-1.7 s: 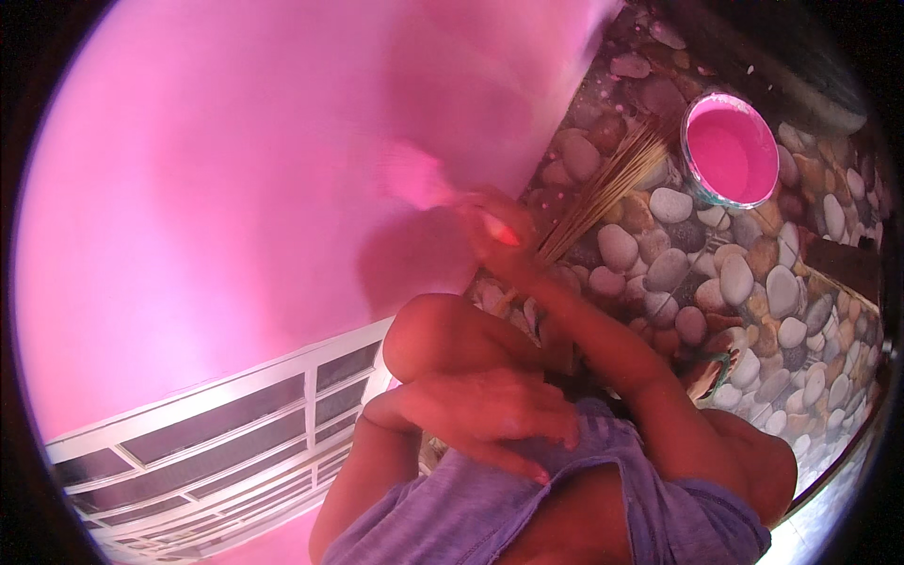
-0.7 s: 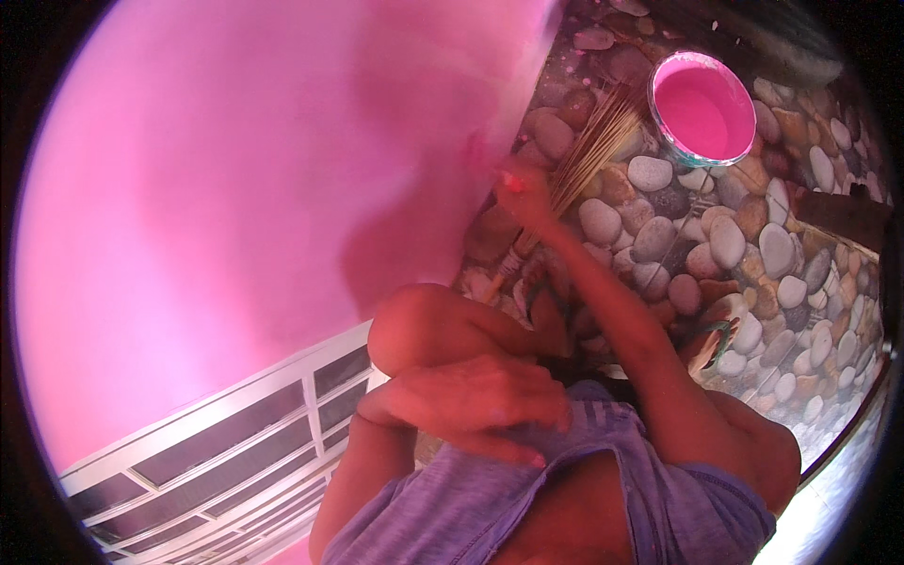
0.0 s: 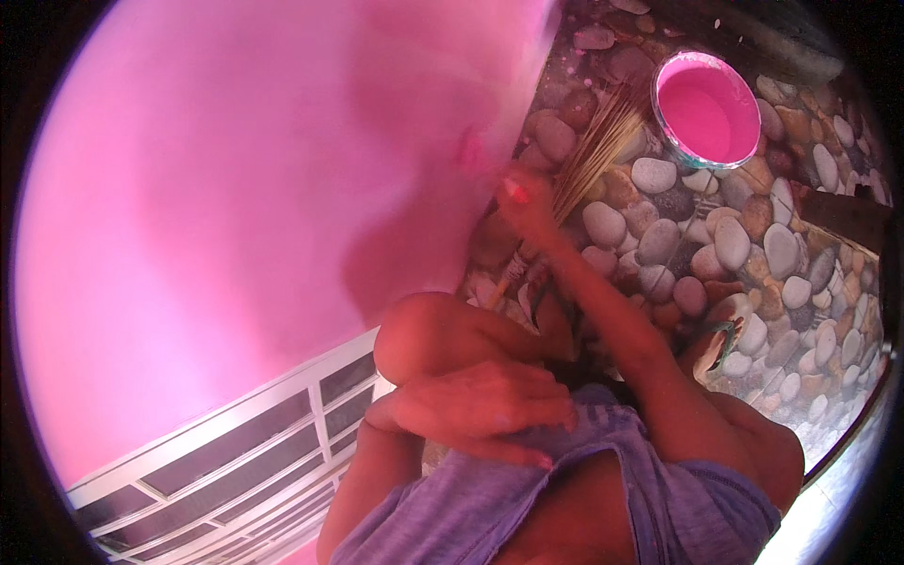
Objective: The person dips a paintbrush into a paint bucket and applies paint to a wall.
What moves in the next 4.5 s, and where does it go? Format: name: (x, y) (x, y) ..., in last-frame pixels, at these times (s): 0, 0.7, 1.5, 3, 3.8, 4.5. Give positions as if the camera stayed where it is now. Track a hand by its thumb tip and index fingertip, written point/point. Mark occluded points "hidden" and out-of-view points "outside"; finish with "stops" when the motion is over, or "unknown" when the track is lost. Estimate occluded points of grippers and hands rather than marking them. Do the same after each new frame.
pink paintbrush with red handle tip: (486, 164) (472, 165) (478, 129) (538, 121) (481, 161) (654, 78)
right hand: (499, 181)/(491, 179) (498, 173)/(492, 164) (522, 140)/(512, 135) (535, 133)/(532, 122) (502, 178)/(498, 163) (675, 91)/(671, 81)

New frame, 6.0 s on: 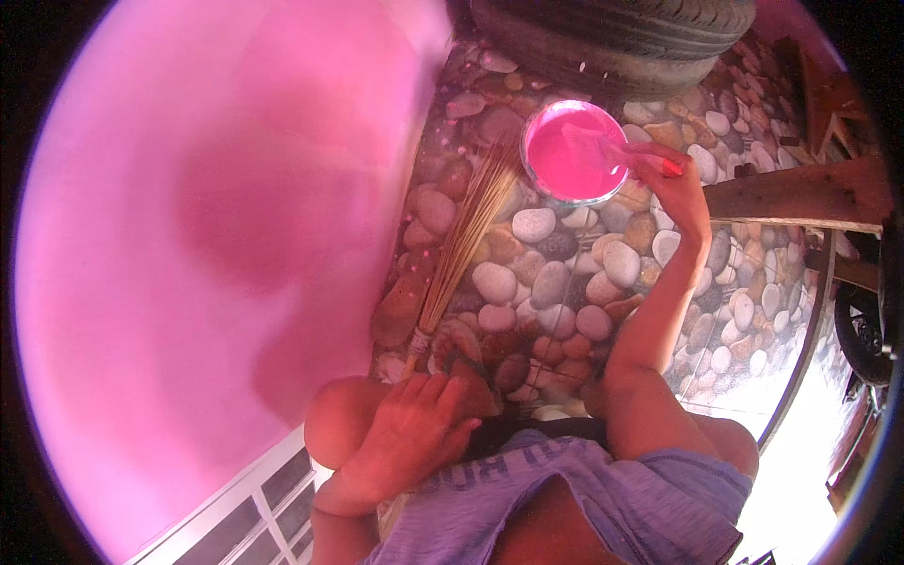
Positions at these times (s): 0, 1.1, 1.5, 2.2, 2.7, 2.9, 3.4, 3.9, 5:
pink paintbrush with red handle tip: (616, 150) (635, 170) (656, 175) (666, 159) (404, 245) (376, 256) (371, 245) (368, 255) (358, 211)
left hand: (470, 425)/(457, 397) (473, 419)/(466, 381) (475, 420)/(467, 382) (482, 419)/(470, 382) (476, 431)/(463, 393) stops
right hand: (633, 160)/(628, 151) (659, 171)/(654, 165) (681, 158)/(677, 163) (685, 157)/(680, 152) (418, 254)/(415, 251) (382, 270)/(381, 262) (376, 262)/(373, 252) (394, 265)/(390, 265) (370, 213)/(367, 205)

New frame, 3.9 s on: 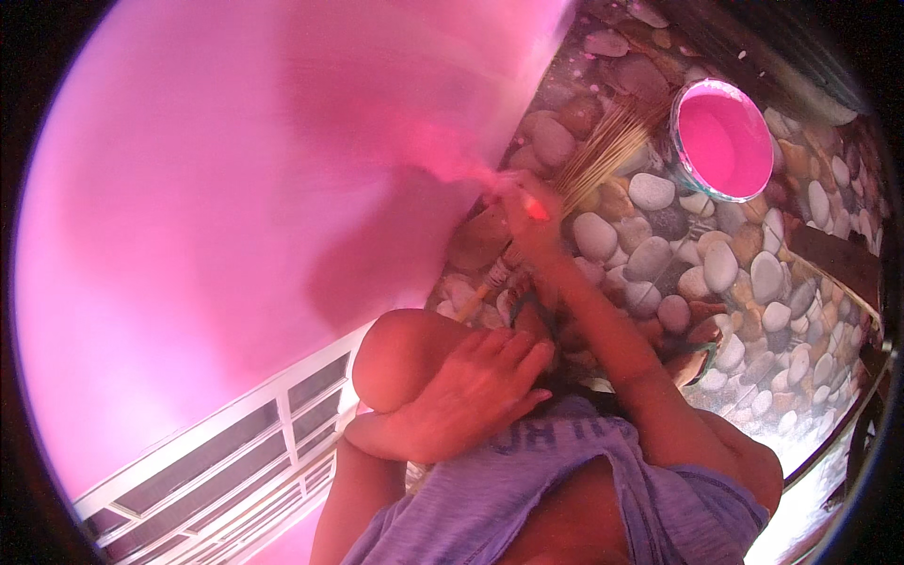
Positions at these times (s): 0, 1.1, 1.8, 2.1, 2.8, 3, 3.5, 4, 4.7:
pink paintbrush with red handle tip: (476, 171) (481, 120) (506, 111) (475, 104) (509, 159) (494, 162) (449, 182) (356, 217) (362, 157)
right hand: (504, 190)/(498, 189) (496, 127)/(494, 117) (515, 115)/(513, 107) (530, 108)/(514, 108) (537, 156)/(529, 158) (507, 169)/(504, 161) (480, 197)/(471, 198) (409, 243)/(405, 238) (415, 176)/(410, 168)

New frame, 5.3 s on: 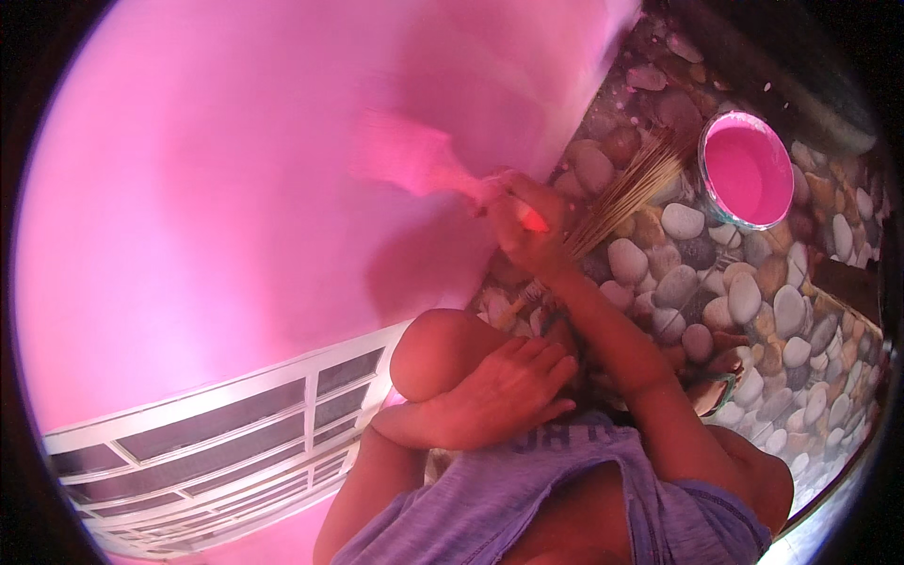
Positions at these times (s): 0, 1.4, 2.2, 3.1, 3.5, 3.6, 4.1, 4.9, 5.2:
pink paintbrush with red handle tip: (452, 174) (412, 222) (447, 233) (551, 217) (487, 216) (541, 207) (500, 206) (536, 148) (554, 151)
left hand: (566, 406)/(563, 373) (561, 436)/(553, 405) (559, 438)/(551, 406) (557, 432)/(551, 401) (560, 426)/(553, 396) (562, 425)/(554, 396) (527, 447)/(532, 426) (465, 475)/(473, 466) (442, 504)/(468, 507)
right hand: (496, 196)/(487, 198) (462, 237)/(457, 239) (476, 259)/(473, 255) (550, 231)/(547, 229) (515, 247)/(512, 242) (550, 224)/(548, 220) (526, 227)/(519, 216) (554, 163)/(547, 146) (558, 165)/(562, 147)

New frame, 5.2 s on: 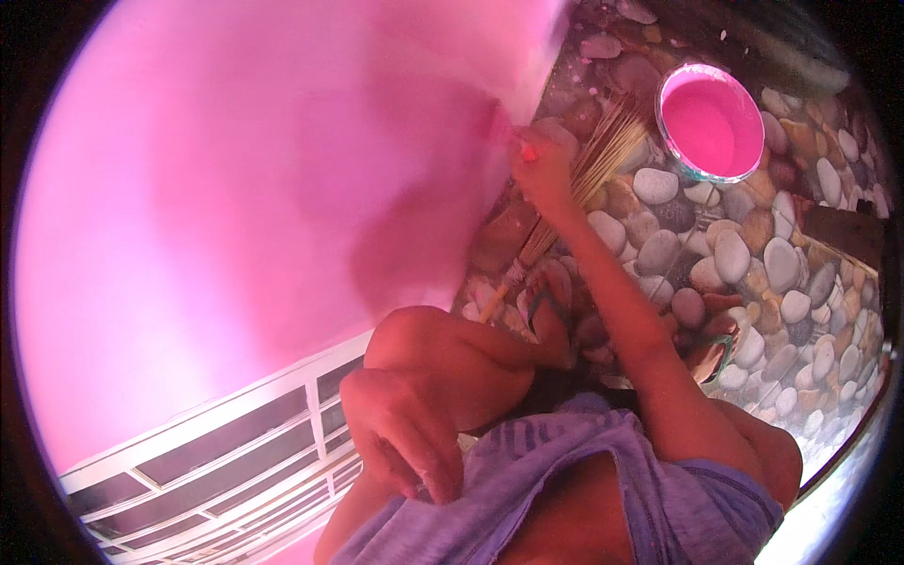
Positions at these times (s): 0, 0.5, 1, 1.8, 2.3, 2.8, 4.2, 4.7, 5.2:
pink paintbrush with red handle tip: (508, 133) (552, 135) (506, 142) (483, 206) (451, 220) (468, 210) (463, 84) (402, 51) (485, 92)
left hand: (416, 494)/(441, 496) (344, 508)/(364, 520) (348, 426)/(368, 437) (381, 367)/(382, 375) (371, 317)/(381, 325) (338, 352)/(355, 363) (362, 399)/(370, 400) (374, 396)/(378, 397) (362, 385)/(390, 390)
right hand: (515, 145)/(516, 128) (560, 143)/(554, 138) (532, 147)/(526, 137) (489, 218)/(490, 214) (474, 228)/(472, 219) (493, 207)/(488, 206) (512, 83)/(499, 89) (460, 46)/(446, 57) (516, 85)/(511, 88)

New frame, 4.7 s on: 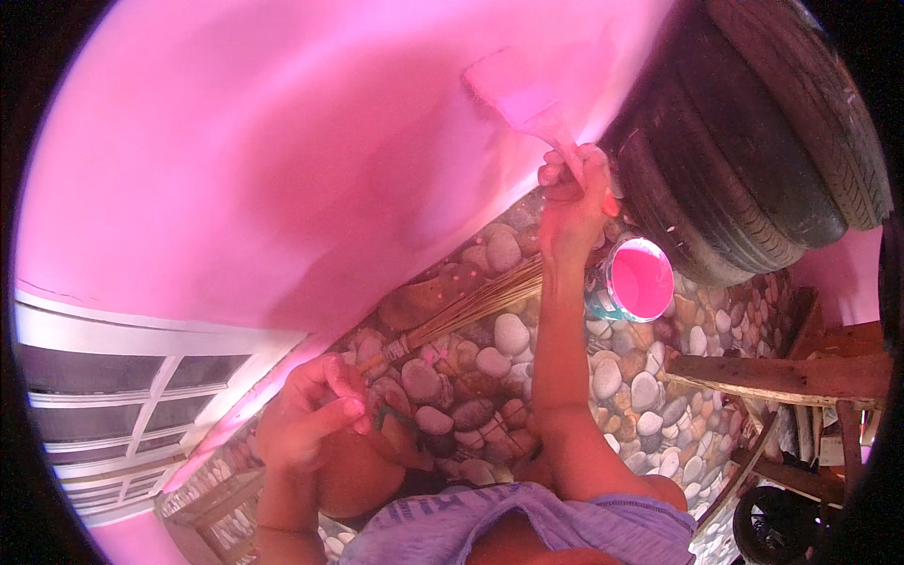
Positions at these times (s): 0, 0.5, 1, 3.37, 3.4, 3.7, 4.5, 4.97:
pink paintbrush with red handle tip: (544, 124) (525, 185) (536, 207) (529, 219) (530, 218) (537, 188) (539, 189) (558, 161)
left hand: (355, 401)/(347, 405) (339, 384)/(367, 401) (346, 409)/(338, 415) (331, 400)/(347, 413) (330, 401)/(345, 414) (329, 405)/(345, 417) (339, 403)/(351, 415) (336, 403)/(350, 414)
right hand: (587, 157)/(563, 152) (550, 195)/(544, 194) (554, 212)/(543, 211) (551, 221)/(544, 220) (549, 220)/(542, 219) (555, 204)/(548, 201) (567, 211)/(558, 203) (583, 182)/(570, 175)

